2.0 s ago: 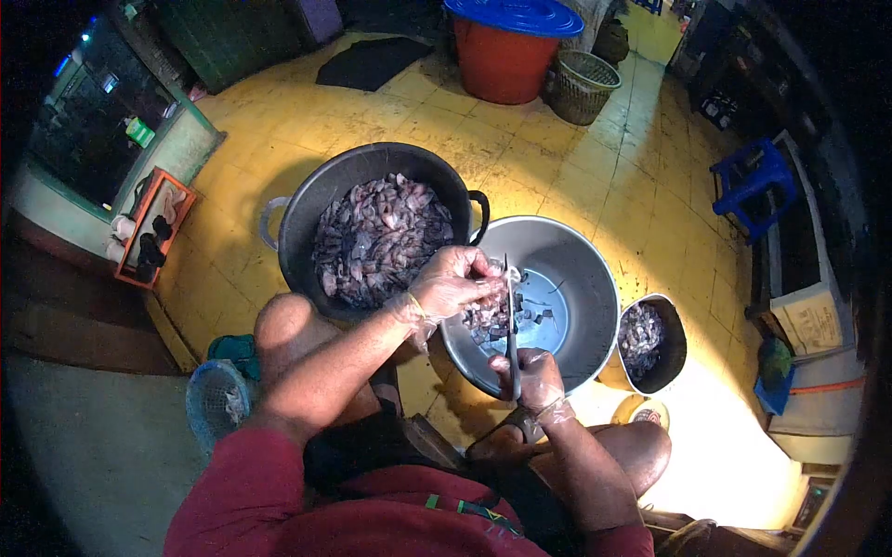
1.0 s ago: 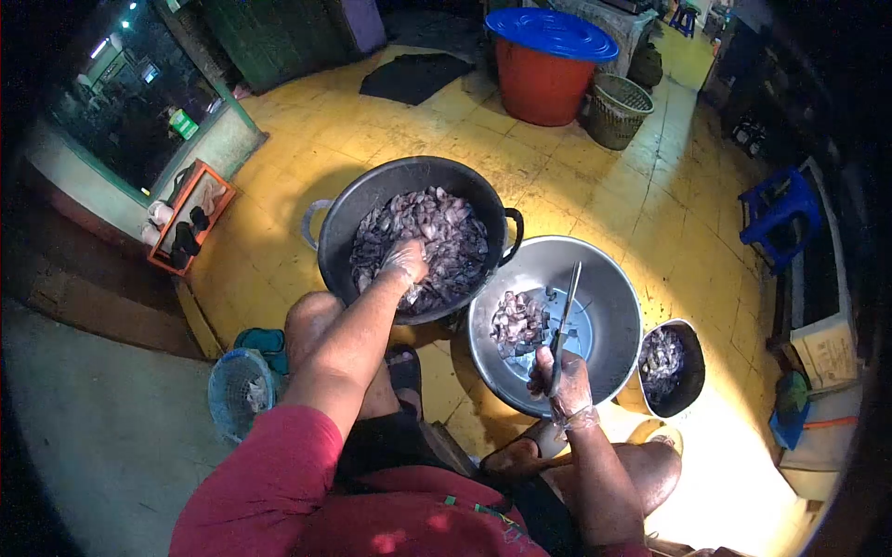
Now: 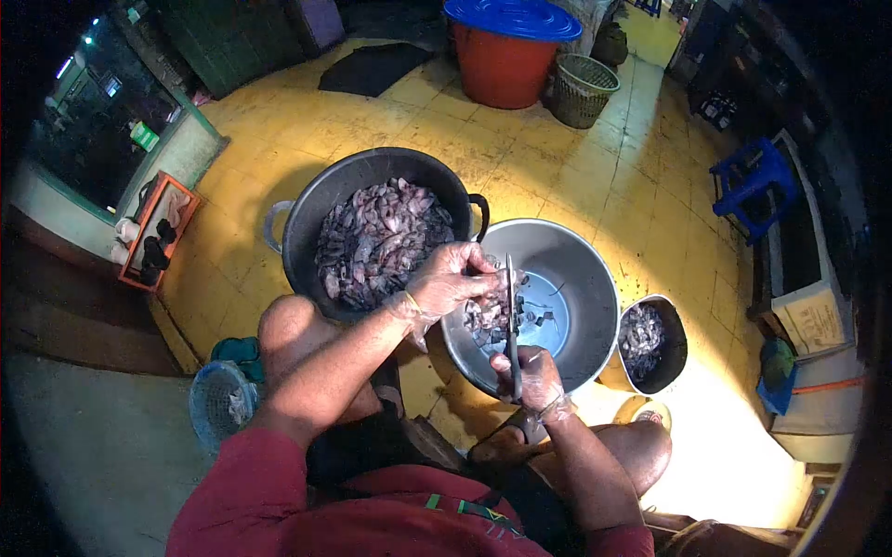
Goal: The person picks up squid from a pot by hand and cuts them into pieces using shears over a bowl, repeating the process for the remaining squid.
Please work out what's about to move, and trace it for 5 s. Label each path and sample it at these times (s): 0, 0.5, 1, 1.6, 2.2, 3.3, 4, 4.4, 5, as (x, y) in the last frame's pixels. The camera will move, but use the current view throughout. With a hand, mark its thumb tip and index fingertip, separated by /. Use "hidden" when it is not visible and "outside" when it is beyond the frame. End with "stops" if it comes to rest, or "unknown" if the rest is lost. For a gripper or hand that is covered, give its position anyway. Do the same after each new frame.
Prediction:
black-handled metal shears: (513, 324) (522, 319) (516, 323) (515, 324) (518, 327) (542, 314) (528, 314) (521, 317) (520, 320)
pale pink squid: hidden hidden hidden hidden hidden hidden hidden (360, 253) (404, 239)
left hand: (495, 282)/(489, 275) (494, 282)/(489, 273) (493, 269)/(496, 260) (489, 273)/(489, 262) (494, 277)/(488, 269) (495, 306)/(497, 295) (365, 261)/(355, 249) (369, 262)/(356, 251) (404, 245)/(399, 230)
right hand: (491, 358)/(497, 368) (499, 350)/(507, 369) (493, 358)/(500, 368) (492, 359)/(502, 368) (498, 354)/(501, 365) (518, 337)/(523, 357) (504, 345)/(517, 360) (500, 348)/(511, 361) (497, 351)/(512, 360)

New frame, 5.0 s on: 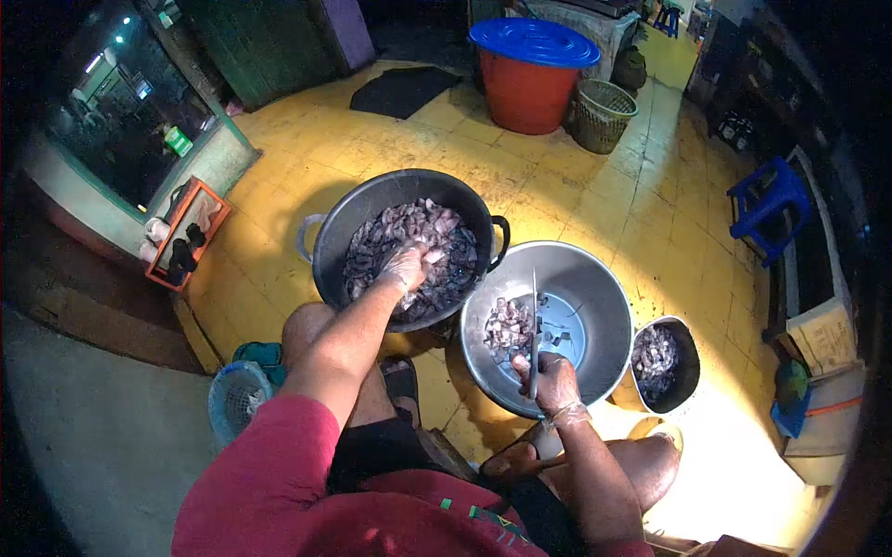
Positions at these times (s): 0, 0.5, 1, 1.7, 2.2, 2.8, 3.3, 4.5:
pale pink squid: (429, 256) (436, 257) (451, 245) (525, 290) (522, 296) (524, 291) (524, 300) (520, 302)
left hand: (429, 262)/(425, 248) (433, 263)/(425, 259) (452, 247)/(450, 242) (514, 298)/(514, 293) (518, 307)/(526, 301) (518, 297)/(527, 296) (525, 302)/(526, 303) (514, 311)/(518, 311)

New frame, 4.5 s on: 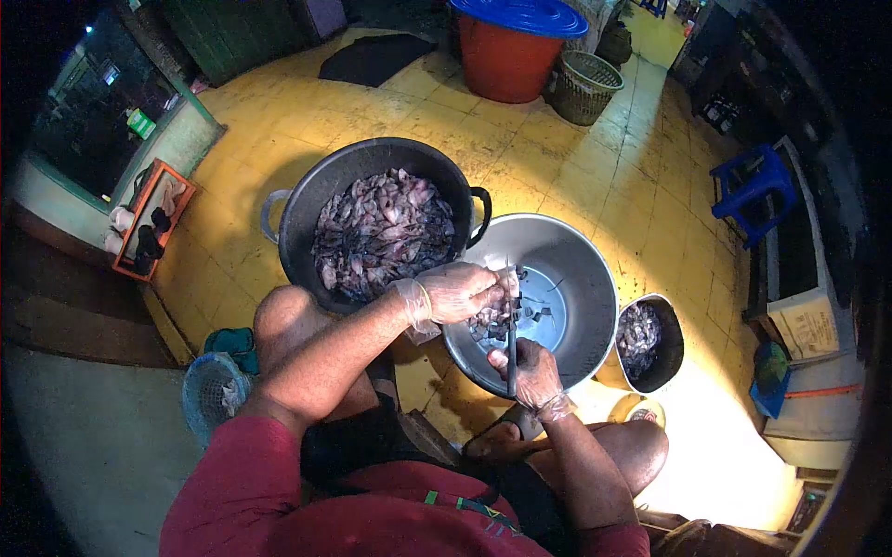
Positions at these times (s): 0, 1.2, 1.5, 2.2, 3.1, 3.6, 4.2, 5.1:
black-handled metal shears: (511, 329) (513, 323) (531, 316) (512, 328) (534, 315) (524, 318) (514, 328) (532, 317)
pinkish purple squid: hidden hidden hidden hidden hidden (399, 230) (494, 279) (502, 272)
left hand: (500, 293)/(503, 291) (498, 288)/(486, 281) (505, 289)/(495, 284) (503, 280)/(492, 277) (398, 234)/(398, 234) (388, 241)/(382, 237) (478, 287)/(486, 268) (487, 280)/(501, 264)
right hand: (487, 357)/(505, 355) (494, 356)/(501, 364) (502, 347)/(506, 359) (491, 356)/(507, 363) (509, 336)/(517, 351) (501, 343)/(515, 353) (494, 354)/(492, 367) (513, 338)/(511, 362)

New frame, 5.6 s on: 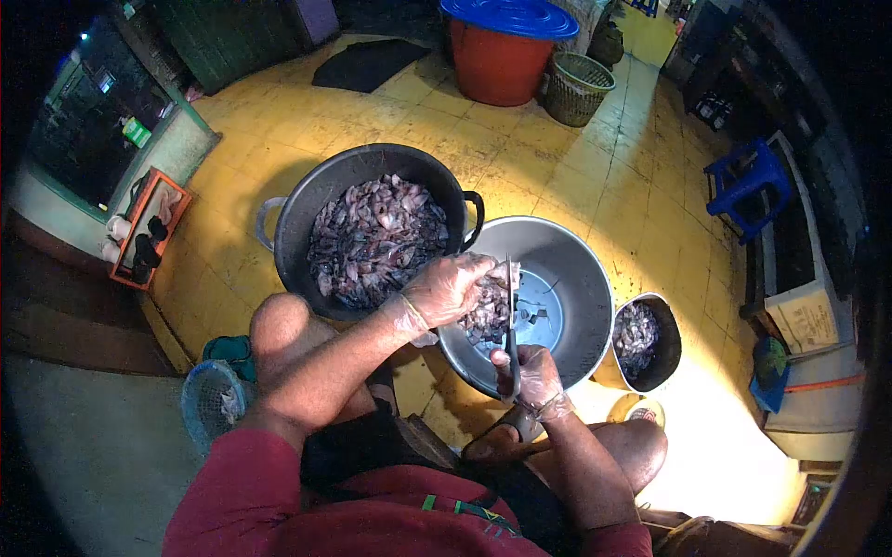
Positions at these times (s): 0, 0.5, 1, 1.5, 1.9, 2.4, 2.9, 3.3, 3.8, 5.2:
pinkish purple squid: (503, 273) (502, 283) (500, 280) (503, 290) (495, 289) (492, 275) (500, 271) (499, 272) (499, 296) hidden
left hand: (475, 285)/(492, 264) (475, 291)/(495, 277) (476, 291)/(488, 281) (481, 301)/(500, 295) (479, 299)/(492, 297) (476, 288)/(479, 276) (494, 289)/(491, 278) (492, 277)/(486, 270) (493, 305)/(485, 298) (492, 326)/(495, 316)

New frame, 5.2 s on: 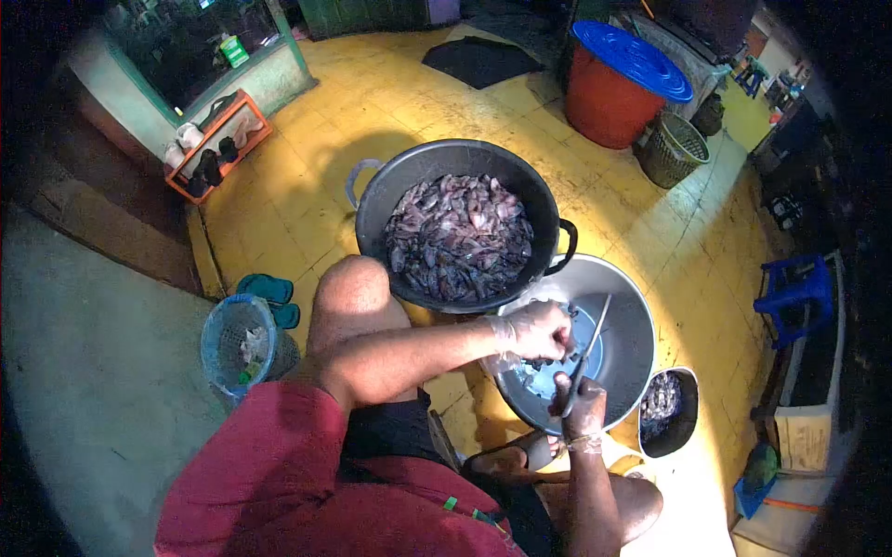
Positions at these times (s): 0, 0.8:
left hand: (557, 354)/(562, 346) (500, 261)/(501, 255)

